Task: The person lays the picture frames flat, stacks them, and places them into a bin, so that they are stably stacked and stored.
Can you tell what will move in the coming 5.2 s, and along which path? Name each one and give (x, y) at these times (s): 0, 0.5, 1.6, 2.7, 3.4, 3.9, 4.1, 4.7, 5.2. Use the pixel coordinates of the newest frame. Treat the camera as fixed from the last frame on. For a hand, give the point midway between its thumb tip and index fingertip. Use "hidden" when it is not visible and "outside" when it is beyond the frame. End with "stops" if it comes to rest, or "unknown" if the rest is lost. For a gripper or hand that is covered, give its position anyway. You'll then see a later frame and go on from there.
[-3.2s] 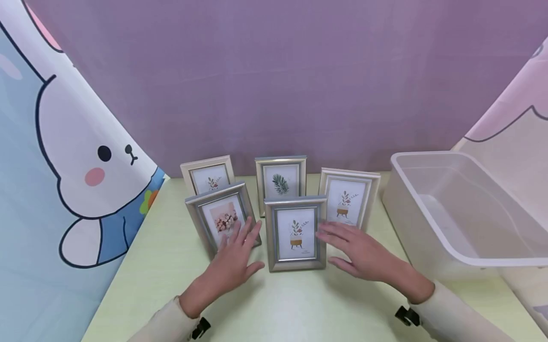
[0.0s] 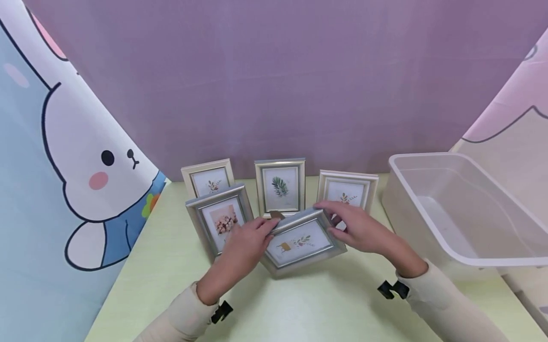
silver picture frame with potted plant print: (300, 243) (298, 242) (303, 239) (302, 238) (303, 236) (303, 236) (304, 238) (304, 252) (306, 263)
left hand: (275, 228) (277, 223) (264, 212) (263, 210) (266, 217) (267, 219) (267, 219) (270, 223) (273, 233)
right hand: (320, 218) (329, 225) (346, 228) (344, 229) (345, 228) (345, 228) (344, 228) (337, 230) (338, 237)

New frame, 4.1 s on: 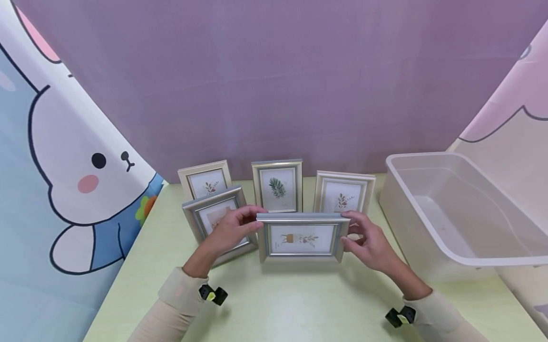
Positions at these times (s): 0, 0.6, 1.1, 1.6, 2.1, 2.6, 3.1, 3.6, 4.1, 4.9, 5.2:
silver picture frame with potted plant print: (301, 238) (301, 253) (304, 264) (307, 273) (307, 277) (309, 282) stops
left hand: (264, 220) (267, 224) (270, 234) (273, 242) (275, 247) (276, 252) (276, 255) (276, 251) (290, 236) (311, 212) (315, 209)
right hand: (342, 228) (335, 230) (335, 238) (336, 246) (334, 250) (334, 256) (333, 258) (334, 250) (336, 225) (333, 174) (325, 175)

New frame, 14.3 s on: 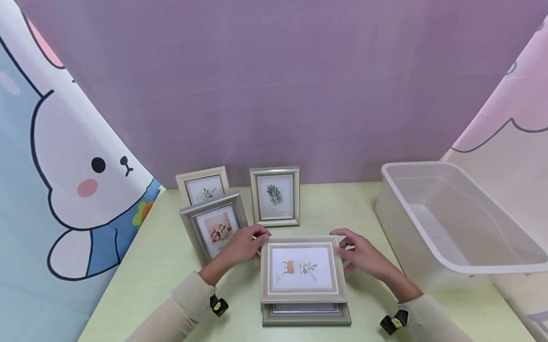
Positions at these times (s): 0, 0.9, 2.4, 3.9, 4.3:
cream picture frame with potted plant print: (302, 269) (305, 281) (304, 289) stops
left hand: (268, 237) (270, 250) (269, 254) (179, 236) (190, 245)
right hand: (330, 243) (330, 253) (328, 255) (255, 193) (218, 197)

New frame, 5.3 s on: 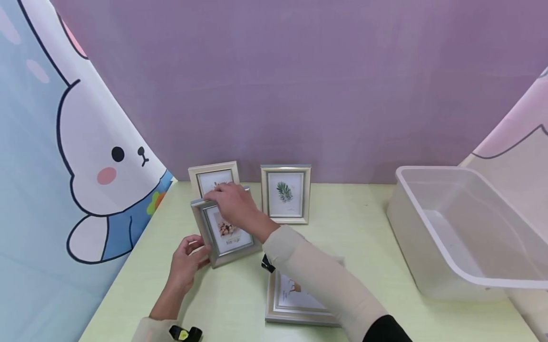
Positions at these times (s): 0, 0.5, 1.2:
silver picture frame with pink flower print: (227, 228) (228, 225) (240, 215)
left hand: (204, 243) (204, 239) (208, 220)
right hand: (209, 198) (215, 196) (236, 185)

